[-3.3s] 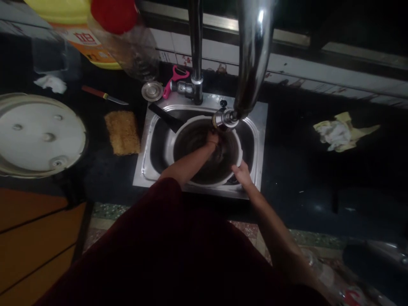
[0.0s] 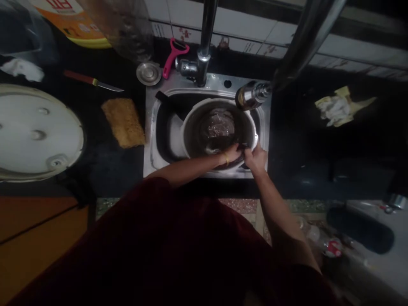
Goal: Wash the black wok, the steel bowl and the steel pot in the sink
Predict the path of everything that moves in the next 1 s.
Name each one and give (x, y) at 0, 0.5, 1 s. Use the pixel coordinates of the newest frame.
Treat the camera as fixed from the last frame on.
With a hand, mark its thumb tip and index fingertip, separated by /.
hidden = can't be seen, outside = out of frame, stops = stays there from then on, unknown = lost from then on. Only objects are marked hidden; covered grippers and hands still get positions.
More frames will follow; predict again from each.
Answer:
steel pot with black handle: (219, 133) (227, 136) (228, 134)
left hand: (239, 155)/(240, 157) (237, 165)/(238, 163) (220, 166)/(217, 158)
right hand: (248, 148)/(251, 138) (254, 154)/(265, 142) (254, 153)/(263, 145)

